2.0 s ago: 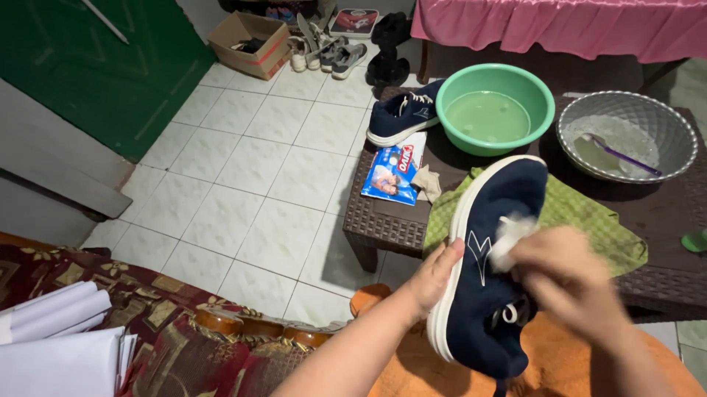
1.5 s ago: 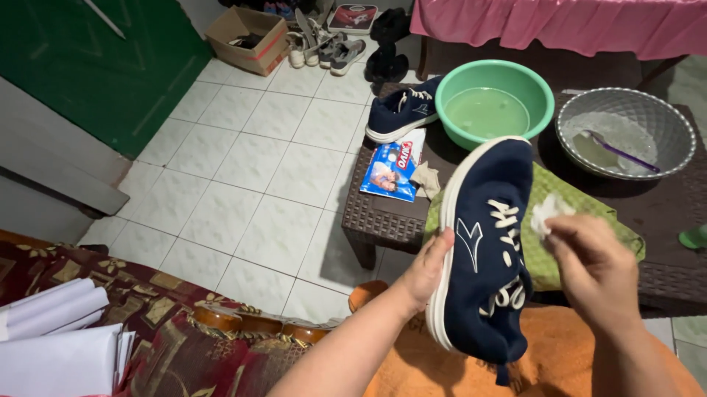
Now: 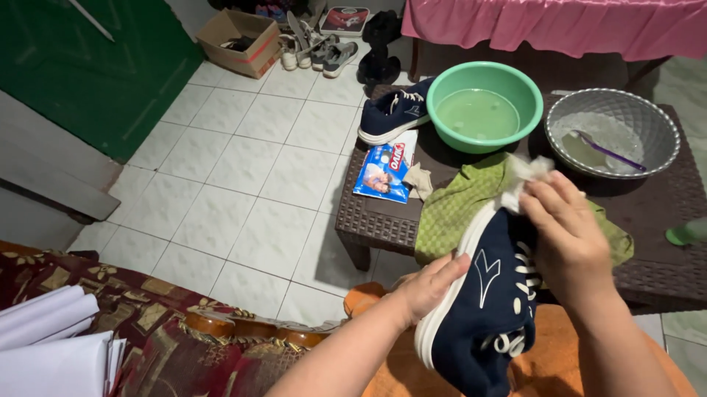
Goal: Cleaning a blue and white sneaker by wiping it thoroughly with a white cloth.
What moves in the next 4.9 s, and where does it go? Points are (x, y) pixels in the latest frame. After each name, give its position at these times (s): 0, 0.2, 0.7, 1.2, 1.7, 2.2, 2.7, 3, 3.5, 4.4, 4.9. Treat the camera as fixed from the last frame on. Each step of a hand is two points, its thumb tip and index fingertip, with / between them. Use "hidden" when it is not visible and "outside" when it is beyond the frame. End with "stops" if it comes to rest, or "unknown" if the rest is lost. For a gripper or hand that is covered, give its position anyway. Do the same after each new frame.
navy sneaker with white sole: (486, 298) (477, 255) (471, 253) (465, 248) (477, 263) (466, 246) (462, 242) (459, 235) (464, 238) (485, 296) (487, 294)
small white wiping cloth: (524, 180) (543, 190) (519, 201) (492, 183) (526, 184) (534, 195) (501, 209) (450, 253) (446, 280) (506, 186) (527, 176)
left hand: (462, 253)/(468, 254) (442, 234)/(487, 239) (436, 230)/(476, 230) (431, 228)/(474, 227) (435, 230)/(485, 231) (428, 224)/(480, 227) (427, 222)/(471, 224) (429, 225)/(453, 220) (440, 232)/(459, 229) (475, 258)/(482, 244) (478, 262)/(481, 241)
right hand: (540, 215)/(531, 202) (541, 226)/(531, 213) (518, 233)/(507, 220) (504, 240)/(496, 214) (540, 190)/(529, 170) (532, 215)/(533, 195) (516, 222)/(513, 198) (467, 267)/(450, 266) (473, 269)/(456, 269) (515, 198)/(504, 190) (540, 200)/(519, 184)

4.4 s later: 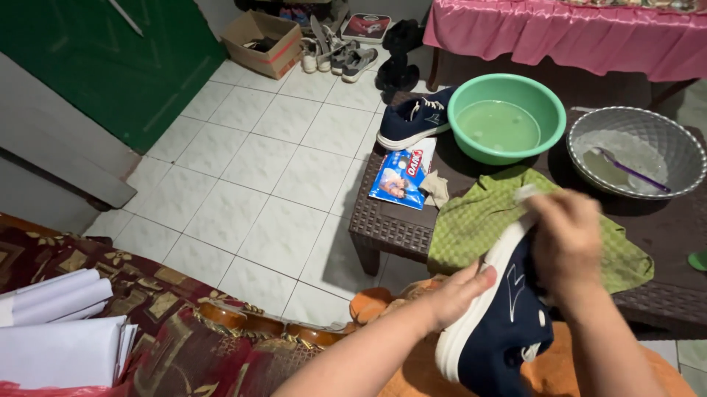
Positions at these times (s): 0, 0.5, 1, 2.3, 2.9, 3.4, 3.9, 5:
navy sneaker with white sole: (499, 307) (501, 304) (506, 285) (460, 251) (461, 242) (481, 279) (486, 292) (449, 247)
small white wiping cloth: (527, 196) (549, 188) (562, 205) (488, 260) (521, 244) (476, 226) (503, 205) (488, 271)
left hand: (491, 267)/(498, 254) (494, 271)/(497, 251) (480, 257)/(483, 250) (436, 223)/(437, 210) (432, 215)/(428, 190) (467, 241)/(452, 205) (476, 256)/(463, 219) (426, 220)/(429, 215)
right hand: (536, 209)/(525, 200) (561, 213)/(541, 196) (566, 233)/(551, 215) (507, 272)/(494, 259) (530, 263)/(522, 246) (504, 241)/(486, 233) (534, 216)/(509, 201) (497, 273)/(488, 261)

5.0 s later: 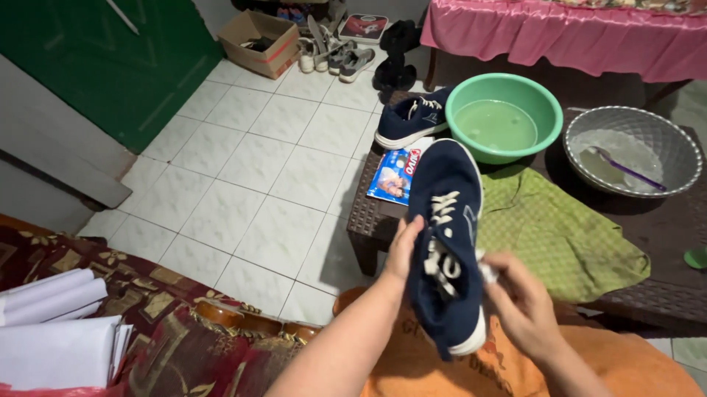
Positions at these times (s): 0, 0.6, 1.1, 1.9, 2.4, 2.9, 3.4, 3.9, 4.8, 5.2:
navy sneaker with white sole: (446, 245) (461, 255) (457, 254) (489, 218) (499, 204) (495, 204) (478, 224) (518, 191) (563, 198) (563, 197)
small white wiping cloth: (485, 268) (494, 260) (515, 233) (589, 263) (604, 247) (541, 215) (539, 248) (589, 209) (618, 200) (559, 235)
left hand: (423, 218)/(427, 213) (434, 222)/(436, 210) (430, 223)/(439, 223) (449, 229)/(437, 215) (502, 214)/(475, 204) (475, 225)/(484, 229) (464, 212)/(480, 224) (509, 213)/(490, 193) (541, 212)/(528, 195) (544, 214)/(528, 197)
right hand: (494, 270)/(485, 258) (512, 265)/(495, 259) (539, 257)/(519, 233) (533, 290)/(555, 244) (580, 253)/(603, 241) (501, 248)/(495, 235) (522, 285)/(506, 275) (611, 228)/(603, 211) (624, 209)/(620, 203) (572, 240)/(549, 227)

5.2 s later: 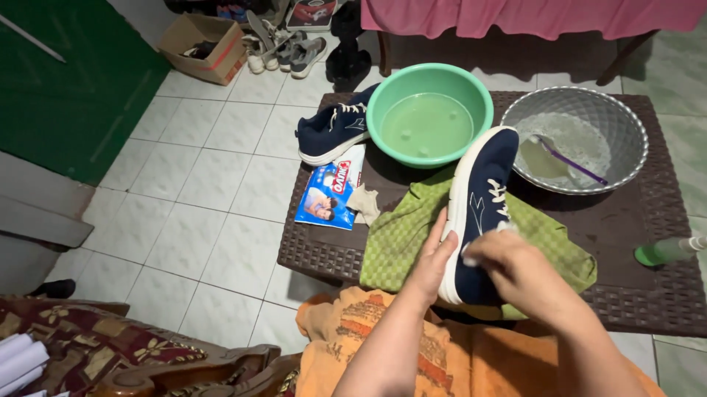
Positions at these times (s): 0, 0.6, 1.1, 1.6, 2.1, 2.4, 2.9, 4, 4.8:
navy sneaker with white sole: (482, 210) (496, 239) (495, 237) (486, 230) (477, 217) (481, 215) (458, 201) (424, 195) (408, 203)
small white wiping cloth: (475, 257) (477, 226) (519, 195) (491, 224) (466, 244) (479, 228) (476, 224) (469, 217) (448, 253)
left hand: (458, 234)/(450, 209) (476, 255)/(476, 227) (465, 250)/(464, 222) (457, 243)/(456, 219) (452, 234)/(451, 213) (455, 236)/(450, 211) (435, 230)/(426, 206) (410, 229)/(398, 209) (389, 226)/(430, 207)
right hand: (490, 261)/(464, 250) (499, 234)/(482, 223) (522, 221)/(507, 206) (501, 251)/(479, 244) (489, 251)/(465, 237) (486, 246)/(471, 230) (492, 245)/(468, 232) (458, 247)/(447, 229) (427, 283)/(422, 270)

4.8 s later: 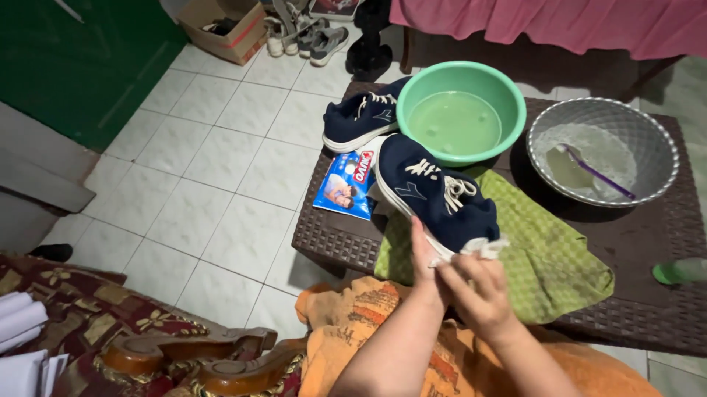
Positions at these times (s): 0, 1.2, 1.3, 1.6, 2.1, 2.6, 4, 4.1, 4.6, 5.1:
navy sneaker with white sole: (435, 198) (536, 253) (525, 248) (538, 233) (546, 228) (518, 232) (493, 253) (488, 250) (479, 239) (479, 234)
small white wiping cloth: (479, 249) (590, 273) (564, 281) (554, 274) (527, 278) (510, 288) (563, 236) (506, 241) (514, 221) (484, 236)
left hand: (415, 219)/(456, 205) (479, 244)/(509, 248) (471, 234)/(505, 241) (424, 210)/(444, 209) (478, 237)/(470, 234) (493, 245)/(468, 247) (491, 264)/(467, 265) (493, 266)/(476, 266) (485, 267)/(479, 267) (478, 267)/(478, 250)
right hand: (455, 276)/(452, 263) (597, 229)/(591, 217) (569, 233)/(570, 218) (565, 228)/(581, 215) (565, 236)/(567, 245) (534, 232)/(549, 233) (589, 232)/(589, 225) (526, 239)/(523, 223) (518, 250)/(508, 229) (497, 250)/(487, 240)

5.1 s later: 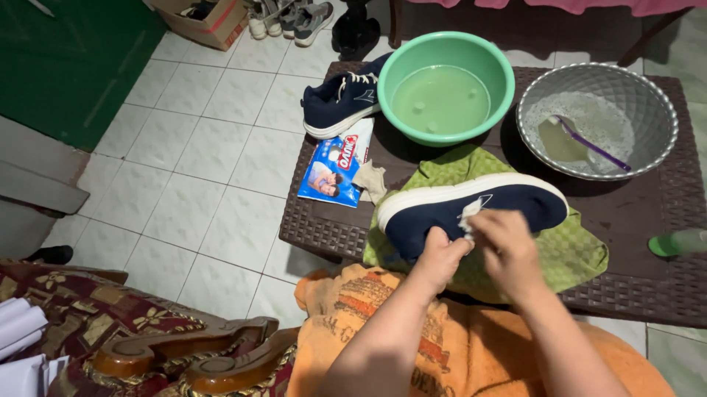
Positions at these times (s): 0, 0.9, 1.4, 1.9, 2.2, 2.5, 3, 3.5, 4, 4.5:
navy sneaker with white sole: (470, 212) (473, 228) (473, 230) (471, 218) (472, 217) (474, 217) (470, 212) (455, 202) (469, 213) (472, 211)
small white wiping cloth: (471, 215) (490, 208) (503, 209) (536, 201) (489, 212) (509, 202) (526, 197) (483, 220) (519, 193) (518, 189)
left hand: (469, 246)/(469, 228) (481, 258)/(464, 266) (488, 260)/(478, 261) (484, 246)/(465, 248) (479, 244)/(471, 250) (480, 242)/(479, 236) (464, 231)/(449, 232) (462, 222)/(448, 205) (469, 232)/(455, 215) (470, 229)/(457, 212)
right hand: (485, 228)/(474, 219) (507, 219)/(494, 205) (516, 219)/(508, 207) (538, 213)/(532, 201) (507, 226)/(494, 212) (528, 218)/(515, 203) (544, 211)/(526, 199) (508, 225)/(496, 211) (527, 208)/(513, 201) (532, 205)/(517, 199)

